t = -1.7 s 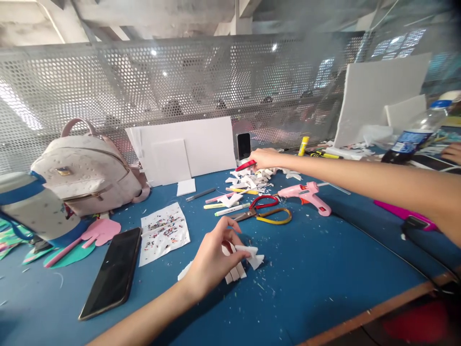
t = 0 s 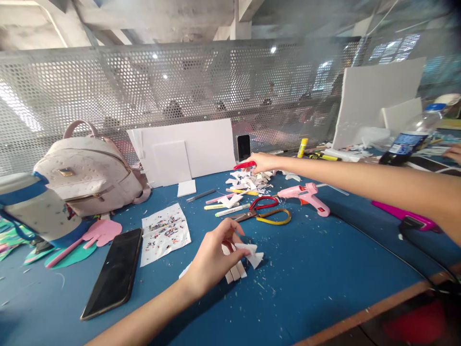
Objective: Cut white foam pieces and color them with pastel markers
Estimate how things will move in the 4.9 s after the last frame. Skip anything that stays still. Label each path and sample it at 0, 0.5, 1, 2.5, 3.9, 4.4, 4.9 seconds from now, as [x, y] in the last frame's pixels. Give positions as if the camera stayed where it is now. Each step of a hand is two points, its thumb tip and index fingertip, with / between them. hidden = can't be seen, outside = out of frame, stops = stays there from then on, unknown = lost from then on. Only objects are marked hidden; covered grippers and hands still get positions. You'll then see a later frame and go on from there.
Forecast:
red utility knife: [245, 165] [245, 165] [244, 163] [233, 155] [220, 160] [193, 172] [193, 163]
small white foam triangle: [248, 249] [248, 248] [247, 247] [220, 219] [217, 235] stops
small white foam triangle: [256, 259] [256, 259] [256, 259] [230, 221] [228, 233] stops
left hand: [249, 249]/[243, 238] [249, 248]/[243, 237] [248, 247]/[245, 236] [221, 218]/[222, 216] [216, 210]/[214, 203] [188, 192]/[191, 190] [187, 191]/[185, 192]
right hand: [248, 173]/[246, 170] [248, 174]/[246, 172] [246, 174]/[245, 171] [232, 164]/[234, 161] [215, 169]/[212, 175] [186, 180]/[178, 187] [189, 176]/[188, 179]

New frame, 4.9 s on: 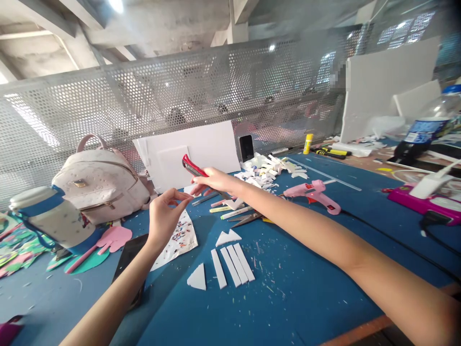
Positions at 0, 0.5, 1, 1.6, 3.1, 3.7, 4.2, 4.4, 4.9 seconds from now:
red utility knife: [195, 168] [198, 162] [195, 165] [193, 167] [234, 157] [208, 173] [198, 188] [196, 189] [195, 188]
small white foam triangle: [223, 238] [223, 238] [223, 238] [223, 238] [223, 238] [216, 226] [200, 206] [200, 205] [195, 204]
small white foam triangle: [234, 235] [234, 235] [234, 235] [234, 235] [234, 235] [225, 228] [212, 205] [209, 206] [203, 208]
left hand: [191, 195]/[189, 196] [194, 198]/[193, 197] [193, 198]/[193, 197] [193, 199]/[194, 198] [213, 214]/[216, 214] [218, 223]/[218, 219] [202, 202]/[204, 200] [199, 199]/[203, 197] [192, 197]/[196, 197]
right hand: [192, 181]/[191, 184] [196, 174]/[196, 176] [194, 176]/[193, 179] [193, 179]/[192, 181] [238, 159]/[241, 153] [210, 187]/[212, 187] [205, 204]/[205, 200] [204, 204]/[208, 200] [199, 202]/[197, 200]

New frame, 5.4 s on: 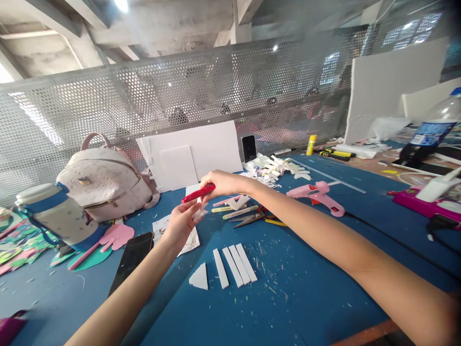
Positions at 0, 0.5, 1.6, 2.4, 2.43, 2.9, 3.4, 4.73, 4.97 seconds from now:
red utility knife: [200, 193] [190, 186] [206, 178] [199, 172] [201, 172] [199, 192] [196, 194] [193, 194] [192, 199]
small white foam triangle: [197, 209] [194, 199] hidden [206, 207] [205, 206] [196, 201] hidden hidden hidden
small white foam triangle: [202, 214] [201, 208] hidden [210, 219] [210, 217] [204, 207] hidden hidden [199, 205]
right hand: [204, 202]/[203, 202] [194, 195]/[197, 195] [208, 189]/[210, 187] [202, 183]/[205, 180] [203, 183]/[207, 181] [207, 202]/[207, 201] [200, 201]/[206, 199] [199, 197]/[202, 193] [197, 201]/[200, 197]

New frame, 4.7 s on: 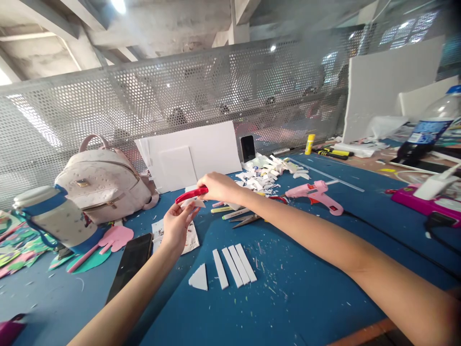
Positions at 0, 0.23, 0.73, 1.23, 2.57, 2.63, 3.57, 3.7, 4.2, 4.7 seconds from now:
red utility knife: [192, 194] [191, 200] [195, 198] [191, 200] [193, 183] [194, 184] [208, 193] [206, 193] hidden hidden
small white foam triangle: hidden [199, 205] [199, 206] [199, 207] [210, 227] stops
right hand: [198, 198]/[201, 194] [196, 201]/[199, 197] [202, 202]/[200, 200] [197, 203]/[198, 198] [191, 201]/[193, 200] [193, 200]/[195, 200] [208, 194]/[207, 189] [206, 191]/[206, 186] [189, 205]/[187, 207] [189, 200]/[190, 198]

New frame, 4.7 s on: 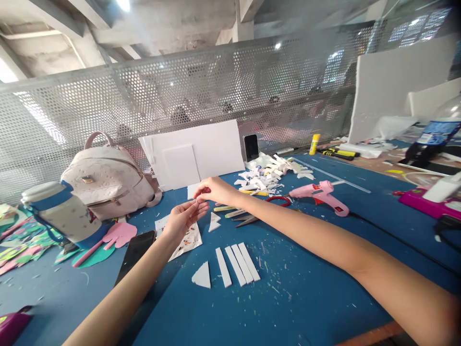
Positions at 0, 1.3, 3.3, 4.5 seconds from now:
left hand: [198, 200]/[202, 199] [201, 201]/[205, 200] [214, 205]/[217, 198] [227, 227]/[229, 237]

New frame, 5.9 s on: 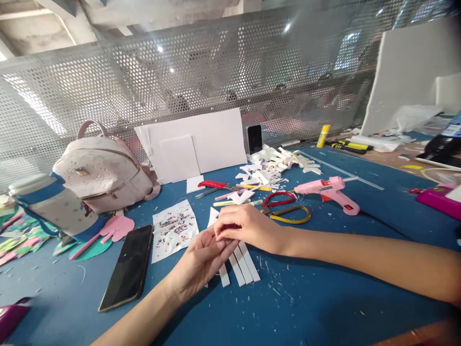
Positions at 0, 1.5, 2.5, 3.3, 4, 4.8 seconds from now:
left hand: [229, 242]/[231, 228] [216, 234]/[219, 235] [232, 253]/[226, 255] [219, 235]/[215, 238] [217, 238]/[215, 242] [214, 236]/[216, 235]
right hand: [219, 234]/[221, 242] [215, 241]/[225, 225] [224, 262]/[222, 237] [214, 234]/[216, 234] [216, 242]/[219, 240] [213, 235]/[220, 235]

